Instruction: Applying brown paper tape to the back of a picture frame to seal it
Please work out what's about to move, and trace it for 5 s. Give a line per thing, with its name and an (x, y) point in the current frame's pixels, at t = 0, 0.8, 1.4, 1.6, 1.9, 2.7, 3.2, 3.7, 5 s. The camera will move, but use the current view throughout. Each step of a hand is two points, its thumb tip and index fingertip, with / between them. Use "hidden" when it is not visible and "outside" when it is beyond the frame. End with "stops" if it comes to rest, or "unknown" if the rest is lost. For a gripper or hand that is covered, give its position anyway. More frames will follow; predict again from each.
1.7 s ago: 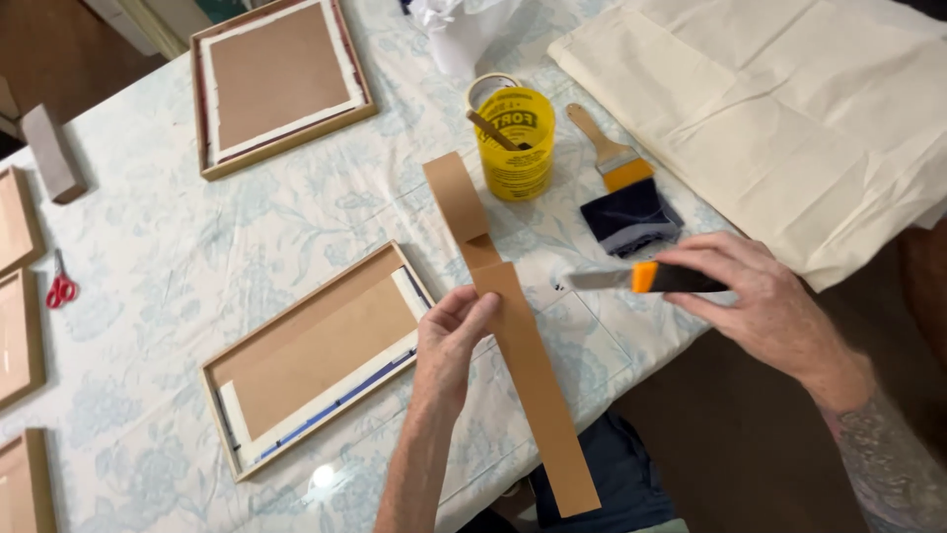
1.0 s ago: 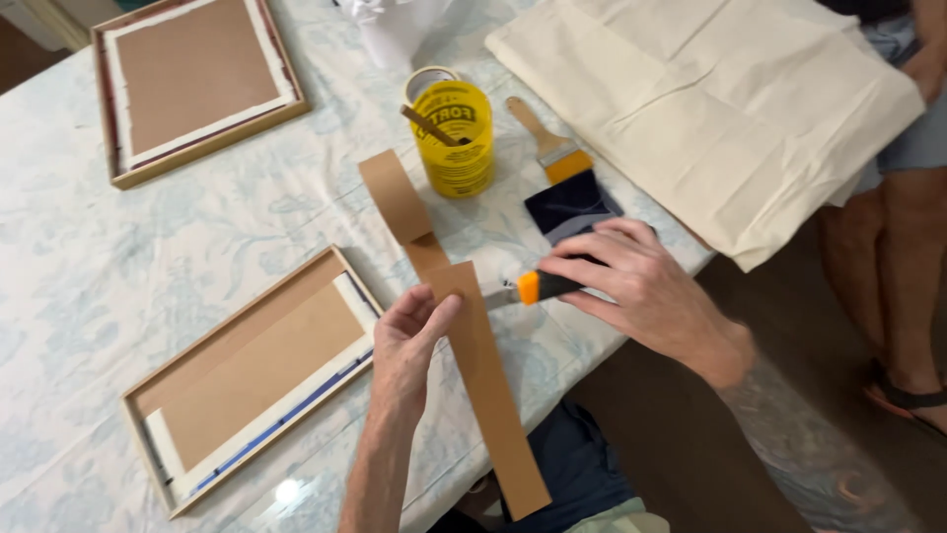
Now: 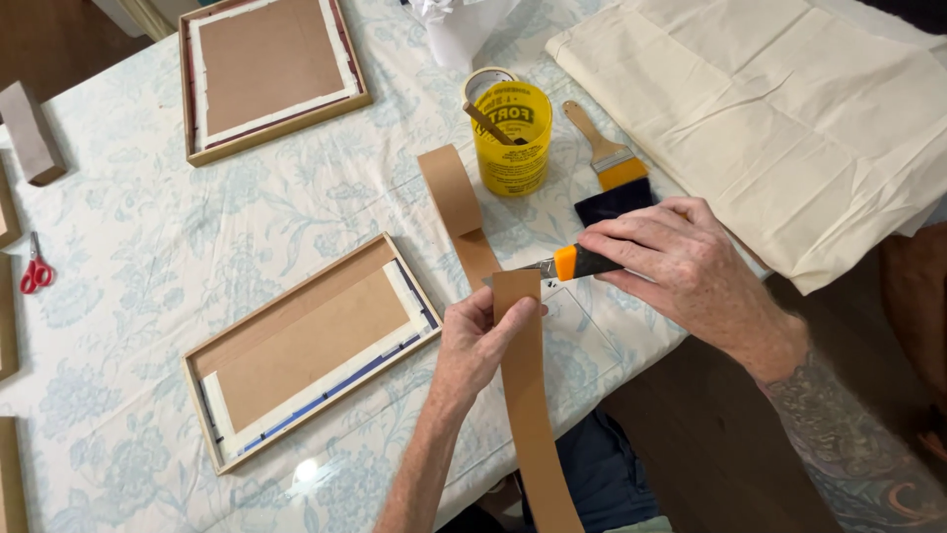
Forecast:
strip of brown paper tape: (530, 407) (471, 373) (444, 254) (443, 252) (422, 315) (416, 317) (405, 319) (387, 306) (435, 419)
roll of brown paper tape: (450, 190) (450, 190) (450, 190) (450, 190) (443, 193) (426, 200) (414, 204) (422, 183) (411, 179)
black and orange utility knife: (592, 259) (657, 264) stops
left hand: (529, 300)/(535, 295) (496, 277)/(504, 271) (406, 150)/(405, 137) (384, 158)/(393, 162) (353, 190)/(373, 192) (374, 195)/(384, 191) (355, 208)/(365, 207) (302, 222)/(315, 216) (380, 368)/(293, 320)
right hand: (602, 268)/(583, 237) (654, 280)/(646, 241) (613, 213)/(584, 160) (525, 194)/(478, 139) (474, 197)/(411, 142) (432, 204)/(408, 150) (419, 213)/(435, 167) (414, 183)/(436, 146) (515, 166)/(505, 150)

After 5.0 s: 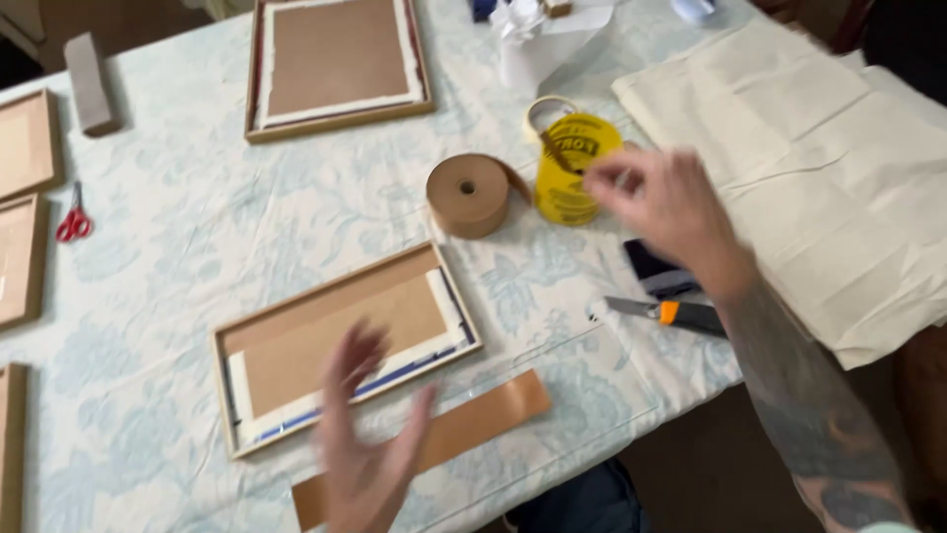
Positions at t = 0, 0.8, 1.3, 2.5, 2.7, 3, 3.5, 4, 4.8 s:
yellow plastic cup: (574, 169) (602, 191) (603, 208) (613, 185) stops
black foam brush with wooden handle: (558, 154) (611, 167) (622, 175) (732, 144) (658, 260) (474, 391) (379, 476) (367, 482) (531, 414)
left hand: (437, 382)/(357, 320) (611, 234)/(579, 148) (610, 238)/(592, 157) (608, 258)/(554, 185) (418, 400)/(404, 379) (309, 501)/(296, 476) (293, 518)/(292, 500) (304, 530)/(306, 521) (309, 532)/(309, 523)
right hand: (587, 201)/(579, 184) (607, 165)/(626, 170) (617, 171)/(632, 173) (763, 163)/(754, 157) (683, 260)/(649, 251) (477, 388)/(465, 388) (371, 478)/(367, 472) (353, 495)/(349, 485) (529, 424)/(521, 415)

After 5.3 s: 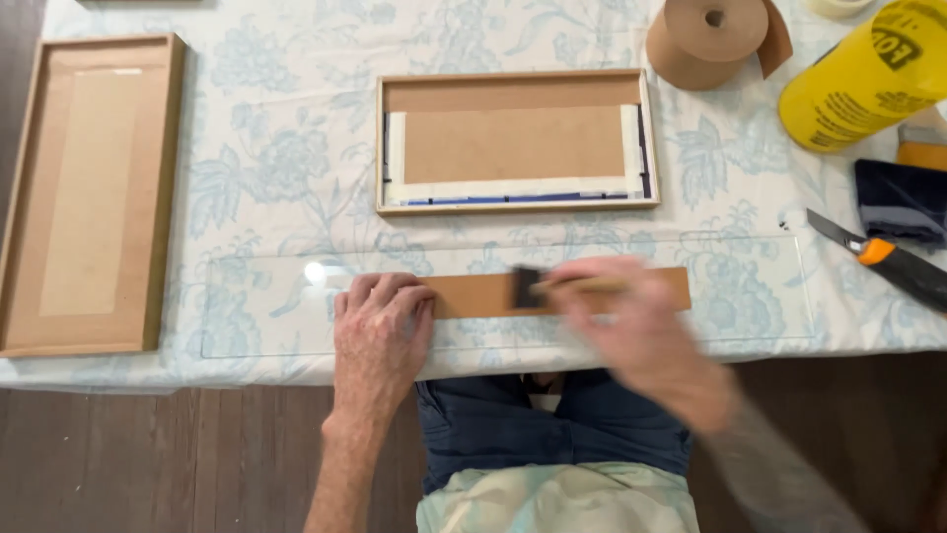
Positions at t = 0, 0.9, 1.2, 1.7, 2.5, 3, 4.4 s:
strip of brown paper tape: (503, 295) (503, 295) (503, 295) (503, 295) (552, 292) (577, 284) (557, 239)
black foam brush with wooden handle: (568, 286) (778, 257) (469, 298) (403, 287) outside (893, 35) (893, 35)
left hand: (428, 302)/(430, 300) (467, 332)/(484, 309) (640, 359)/(590, 316) (636, 356)/(582, 302) (587, 335)/(586, 295) (575, 306)/(584, 272) (459, 309)/(451, 226)
right hand: (568, 302)/(560, 283) (766, 261)/(757, 251) (469, 307)/(486, 295) (403, 304)/(416, 287) outside (927, 26)/outside (662, 236)/(682, 222)

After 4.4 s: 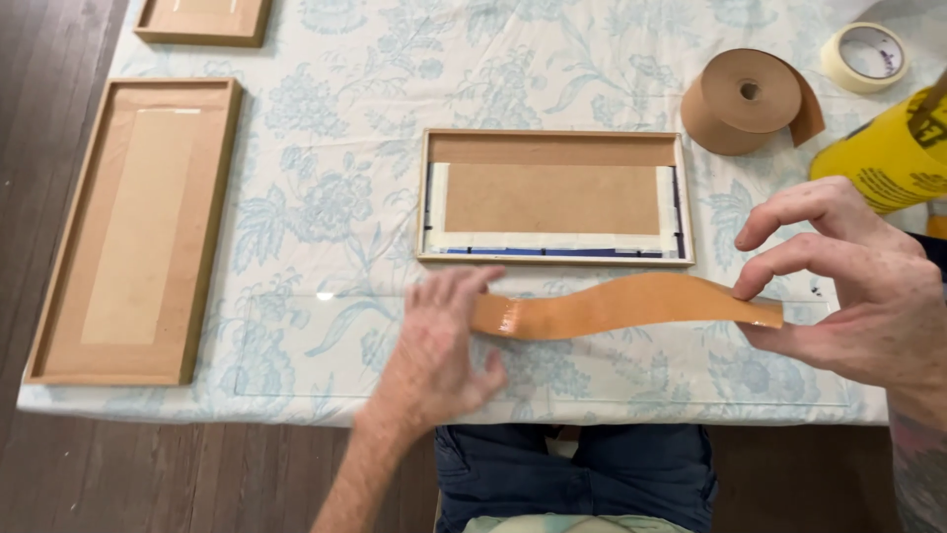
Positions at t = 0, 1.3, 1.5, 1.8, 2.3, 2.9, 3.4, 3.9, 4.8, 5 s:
strip of brown paper tape: (621, 301) (596, 240) (572, 240) (586, 227) (615, 229) (617, 236) (580, 248) (635, 234) (639, 237) (630, 237)
left hand: (500, 353)/(499, 271) (469, 255)/(451, 199) (463, 250)/(457, 197) (458, 240)/(454, 191) (465, 241)/(459, 196) (463, 246)/(458, 202) stops
right hand: (720, 301)/(742, 290) (701, 243)/(709, 243) (691, 246)/(702, 242) (677, 251)/(689, 246) (679, 253)/(688, 249) (680, 262)/(687, 250) (718, 242)/(722, 217) (697, 264)/(719, 234) (715, 247)/(726, 234) (698, 263)/(717, 232)

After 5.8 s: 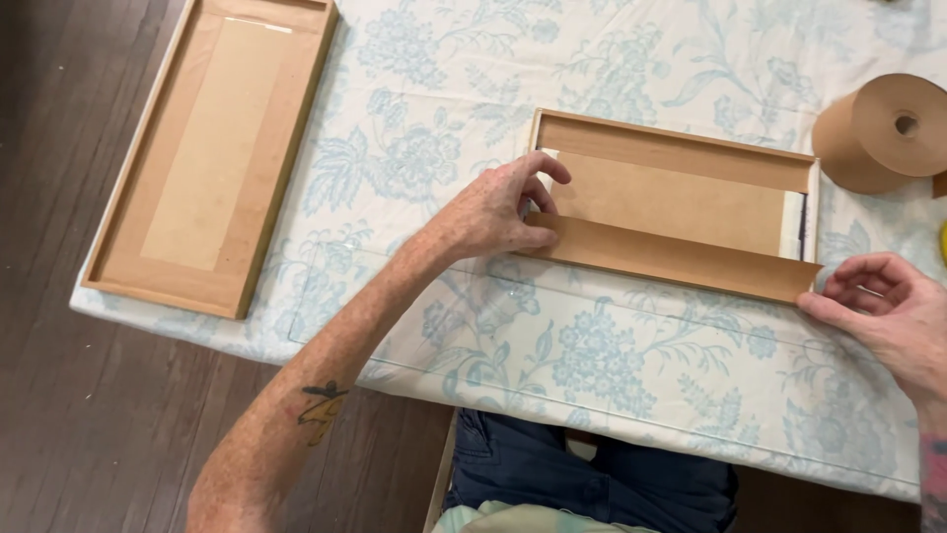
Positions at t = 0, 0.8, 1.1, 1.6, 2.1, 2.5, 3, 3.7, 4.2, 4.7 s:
strip of brown paper tape: (666, 258) (661, 257) (661, 258) (658, 262) (651, 259) (641, 259) (654, 261) (647, 254) stops
left hand: (550, 239)/(562, 188) (534, 249)/(561, 180) (515, 234)/(494, 235) (526, 250)/(497, 260) (531, 247)/(496, 261) (521, 244)/(496, 264) (529, 245)/(503, 262) (526, 247)/(506, 241) (627, 334)/(624, 261) (574, 317)/(569, 250)
right hand: (807, 301)/(839, 275) (800, 300)/(830, 278) (800, 301)/(832, 277) (798, 302)/(829, 276) (796, 301)/(830, 278) (810, 297)/(838, 278) (798, 303)/(832, 283) (828, 311)/(850, 298) (673, 328)/(659, 292) (719, 346)/(714, 302)

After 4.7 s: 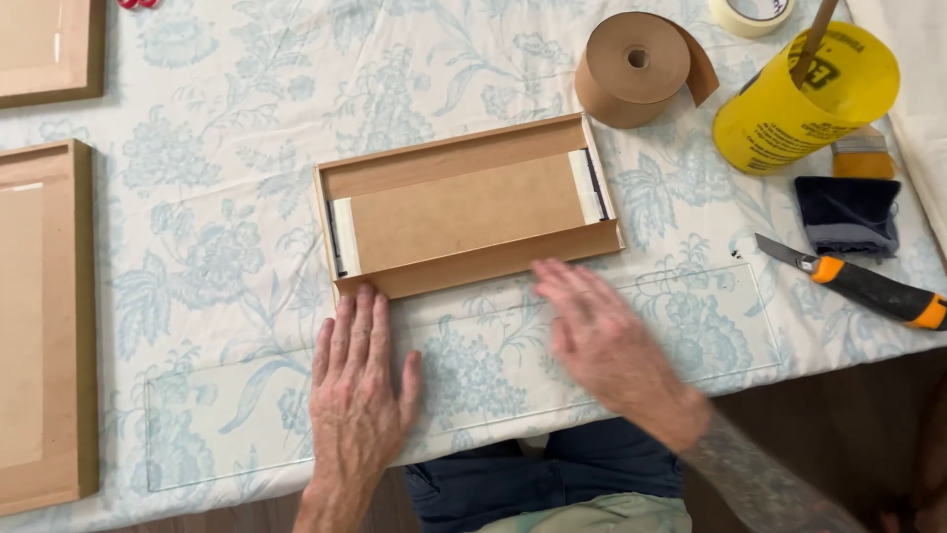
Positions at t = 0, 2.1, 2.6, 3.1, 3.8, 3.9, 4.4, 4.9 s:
left hand: (415, 354)/(381, 296) (501, 495)/(484, 374) (636, 504)/(623, 450) (495, 420)/(472, 325) (336, 314)/(332, 312) stops

